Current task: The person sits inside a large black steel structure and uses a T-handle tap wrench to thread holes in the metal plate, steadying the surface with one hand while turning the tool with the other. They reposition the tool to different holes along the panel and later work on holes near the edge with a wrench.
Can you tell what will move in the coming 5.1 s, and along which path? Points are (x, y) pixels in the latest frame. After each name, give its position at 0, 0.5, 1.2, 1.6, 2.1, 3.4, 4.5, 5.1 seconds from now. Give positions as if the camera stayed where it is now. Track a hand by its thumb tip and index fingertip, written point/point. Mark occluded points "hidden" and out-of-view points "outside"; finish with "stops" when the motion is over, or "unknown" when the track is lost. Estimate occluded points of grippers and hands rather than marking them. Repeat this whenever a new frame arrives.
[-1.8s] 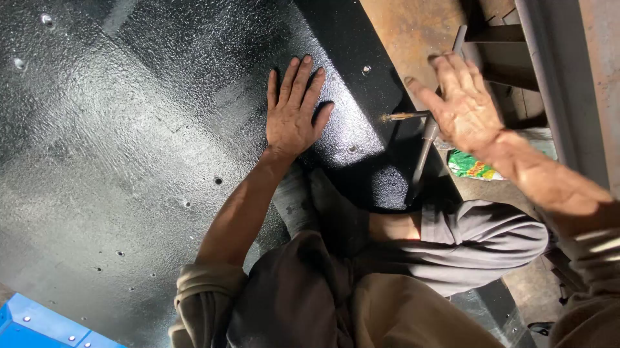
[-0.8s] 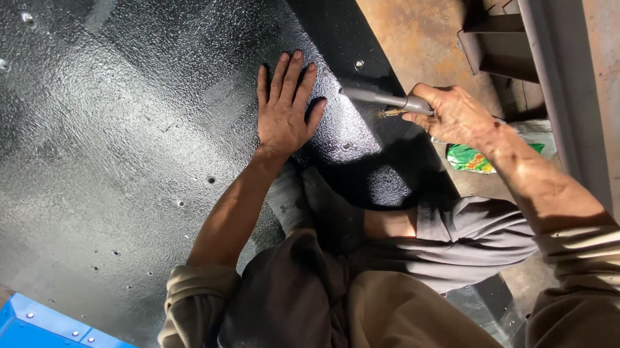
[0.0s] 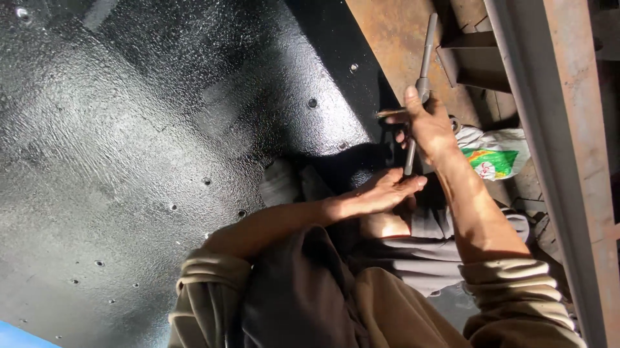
metal T-handle tap wrench: (419, 104) (422, 111) (419, 95) (413, 94) (446, 92) (441, 108) (438, 96) (440, 109)
left hand: (424, 181)/(417, 187) (403, 178)/(411, 178) (385, 162)/(388, 163) (380, 166)/(379, 174) (312, 44)/(287, 11) (304, 56)/(290, 24) (302, 54)/(287, 18) (305, 56)/(291, 22)
right hand: (406, 91)/(409, 101) (430, 123)/(408, 108) (394, 89)/(403, 104) (414, 60)/(409, 52) (394, 172)/(394, 149) (488, 76)/(493, 84) (449, 170)/(448, 179) (464, 46)/(469, 38)

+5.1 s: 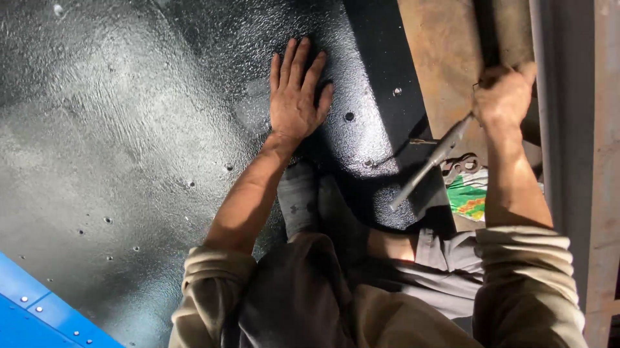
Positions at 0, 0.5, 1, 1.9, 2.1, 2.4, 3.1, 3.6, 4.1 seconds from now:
metal T-handle tap wrench: (449, 142) (445, 128) (445, 139) (440, 138) (442, 132) (434, 130) (436, 135) (428, 136) (426, 132)
left hand: (331, 82)/(322, 50) (324, 76)/(314, 40) (326, 82)/(318, 49) (322, 83)/(312, 50) (323, 86)/(313, 52) stops
right hand: (477, 87)/(482, 80) (398, 209)/(401, 192) (480, 65)/(470, 56) (402, 178)/(383, 183) (406, 99)/(378, 94) (457, 109)/(447, 120) (398, 96)/(399, 114) (472, 145)/(447, 166) (469, 64)/(468, 85)

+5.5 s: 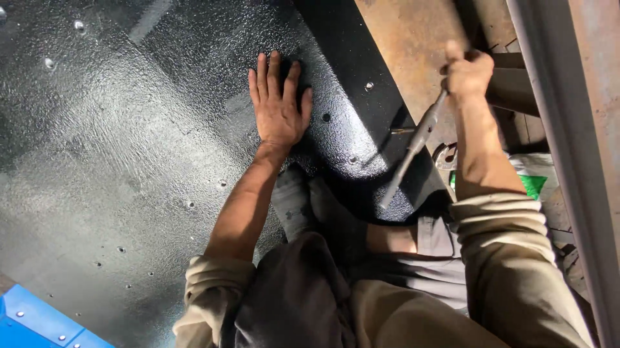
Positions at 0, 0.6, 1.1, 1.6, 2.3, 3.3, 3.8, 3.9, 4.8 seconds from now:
metal T-handle tap wrench: (425, 129) (426, 124) (428, 131) (425, 124) (423, 126) (432, 121) (429, 120) (438, 121) (418, 103)
left hand: (307, 89)/(293, 63) (306, 87)/(292, 61) (310, 89)/(296, 63) (305, 88)/(291, 64) (304, 89)/(290, 64) (306, 82)/(294, 54) (307, 81)/(294, 53) (308, 80)/(295, 52) (377, 170)/(391, 148)
right hand: (449, 48)/(457, 52) (436, 184)/(443, 177) (415, 50)/(416, 50) (424, 177)/(438, 162) (394, 51)/(395, 50) (448, 52)/(441, 63) (409, 183)/(426, 145) (433, 181)/(447, 150) (434, 93)/(421, 103)

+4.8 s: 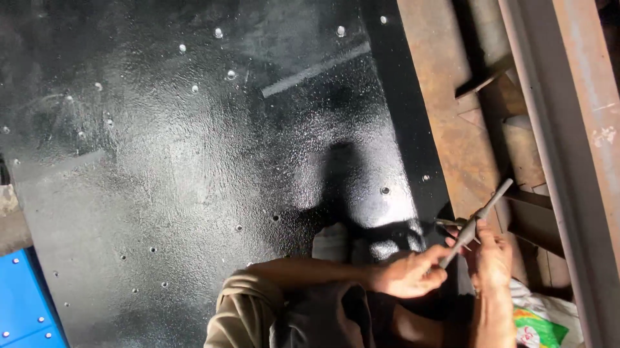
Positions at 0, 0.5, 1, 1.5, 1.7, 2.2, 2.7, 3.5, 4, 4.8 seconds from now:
metal T-handle tap wrench: (470, 229) (458, 243) (445, 232) (432, 241) (440, 241) (440, 231) (442, 232) (448, 219) (428, 183) (415, 189)
left hand: (441, 277)/(449, 260) (426, 288)/(421, 288) (422, 234)/(433, 233) (424, 241)/(425, 234) (428, 241)/(425, 238) (427, 242)/(424, 237) (426, 240)/(422, 232) (428, 220)/(429, 214) (361, 162)/(361, 145) (347, 177)/(350, 158)
right hand: (480, 224)/(465, 227) (460, 260)/(443, 237) (430, 229)/(460, 226) (446, 244)/(434, 225) (445, 233)/(445, 235) (438, 235)/(441, 227) (441, 252)/(426, 236) (444, 223)/(452, 217) (420, 189)/(425, 185) (395, 197)/(408, 192)

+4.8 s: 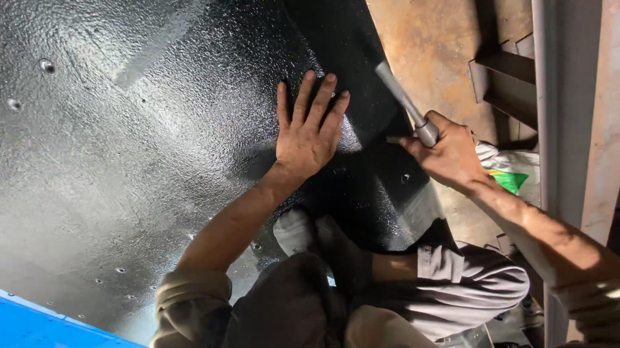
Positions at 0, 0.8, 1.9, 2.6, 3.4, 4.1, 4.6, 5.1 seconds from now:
metal T-handle tap wrench: (429, 135) (459, 127) (426, 128) (426, 142) (415, 146) (409, 149) (403, 156) (404, 163)
left hand: (340, 120)/(345, 94) (451, 202)/(447, 192) (320, 99)/(308, 83) (320, 102)/(311, 87) (387, 154)/(397, 142) (322, 122)/(315, 97) stops
right hand: (401, 145)/(419, 138) (473, 137)/(437, 112) (394, 130)/(400, 142) (434, 143)/(410, 151) (401, 161)/(416, 150) (413, 165)/(384, 146) (374, 160)/(383, 173) (393, 149)/(396, 148)

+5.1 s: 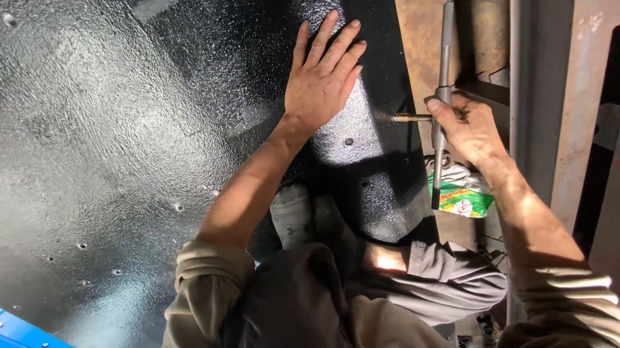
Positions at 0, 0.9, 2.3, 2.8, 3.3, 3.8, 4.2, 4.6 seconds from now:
left hand: (361, 67)/(361, 43) (365, 62)/(367, 39) (371, 61)/(376, 37) (364, 57)/(373, 31) (364, 59)/(373, 38) (357, 51)/(366, 22) (357, 56)/(362, 35) (360, 54)/(367, 33)
right hand: (432, 101)/(431, 104) (432, 152)/(434, 105) unknown

